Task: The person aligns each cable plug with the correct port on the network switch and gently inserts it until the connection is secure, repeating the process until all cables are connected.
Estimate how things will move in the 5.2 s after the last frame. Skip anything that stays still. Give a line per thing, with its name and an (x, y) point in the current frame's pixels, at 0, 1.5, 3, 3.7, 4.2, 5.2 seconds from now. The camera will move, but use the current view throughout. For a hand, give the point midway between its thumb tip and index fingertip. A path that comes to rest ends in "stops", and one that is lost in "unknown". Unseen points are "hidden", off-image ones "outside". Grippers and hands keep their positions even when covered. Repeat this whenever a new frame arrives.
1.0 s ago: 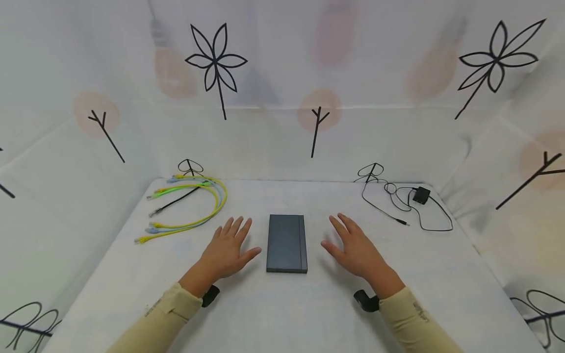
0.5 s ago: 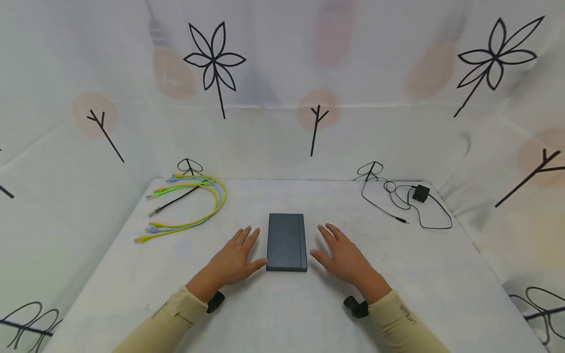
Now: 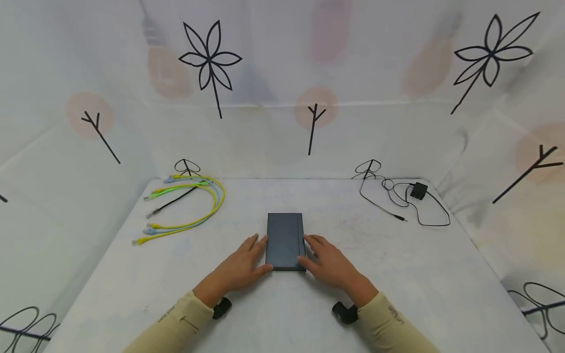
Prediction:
dark gray network switch: (285, 241) (286, 241) (301, 227) (298, 237) stops
left hand: (277, 253) (286, 257) (303, 241) (300, 252) stops
right hand: (309, 248) (310, 258) (330, 245) (327, 254) stops

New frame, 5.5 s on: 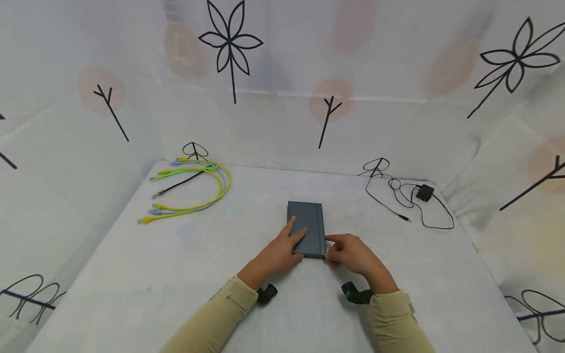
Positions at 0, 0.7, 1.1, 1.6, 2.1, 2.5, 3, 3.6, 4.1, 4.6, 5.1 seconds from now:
right hand: (334, 248) (333, 248) (344, 243) (364, 227) (382, 217) (397, 215) (410, 220) (403, 221) (390, 213) (376, 211) (369, 223)

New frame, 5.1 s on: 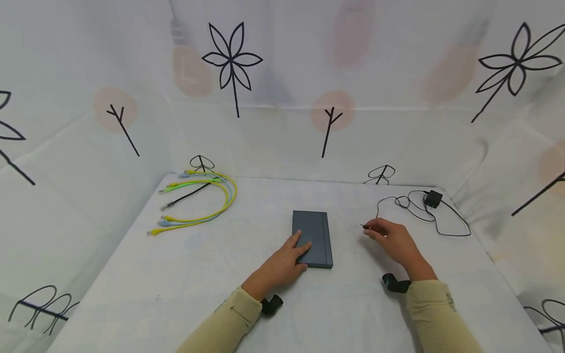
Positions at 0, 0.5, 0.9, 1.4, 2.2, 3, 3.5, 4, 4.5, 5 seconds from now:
black power adapter with cable: (411, 204) (410, 205) (409, 206) (410, 210) (408, 213) (409, 214) stops
right hand: (374, 230) (366, 241) (362, 245) (358, 255) (349, 258) (348, 261) (349, 264) stops

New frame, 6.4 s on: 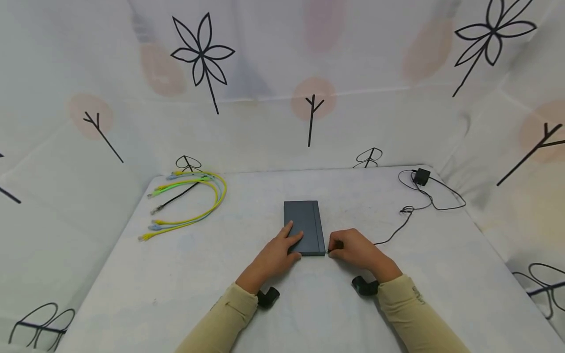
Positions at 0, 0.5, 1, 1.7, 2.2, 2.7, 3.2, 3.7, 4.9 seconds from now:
right hand: (338, 255) (336, 253) (336, 252) (335, 252) (336, 253) (335, 258) (335, 253) (332, 249) (328, 245)

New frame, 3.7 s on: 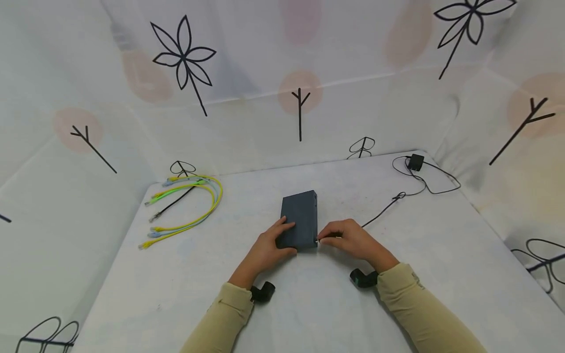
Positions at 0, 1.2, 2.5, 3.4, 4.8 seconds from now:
right hand: (327, 242) (323, 238) (335, 213) (333, 208) (331, 206)

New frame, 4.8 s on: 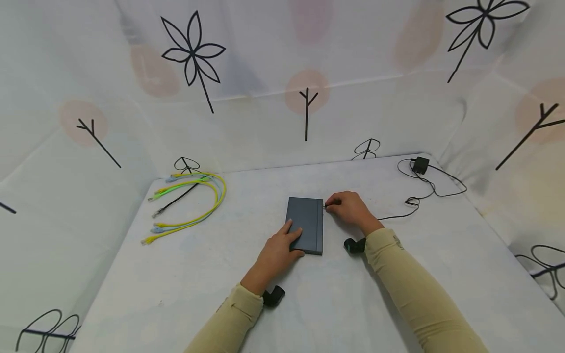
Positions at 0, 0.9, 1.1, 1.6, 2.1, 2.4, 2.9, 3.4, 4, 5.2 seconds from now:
dark gray network switch: (305, 226) (302, 224) (303, 225) (302, 225) (302, 225) (302, 224) (302, 224) (303, 220) (300, 215) (302, 214)
black power adapter with cable: (413, 201) (410, 198) (410, 199) (409, 198) (406, 192) stops
left hand: (311, 241) (311, 241) (311, 241) (311, 242) (310, 242) (311, 238) (304, 235) (306, 232) (305, 228) (304, 227)
right hand: (335, 206) (329, 203) (330, 204) (330, 205) (329, 203) (323, 205) (316, 219) (317, 215) (305, 231) (306, 228)

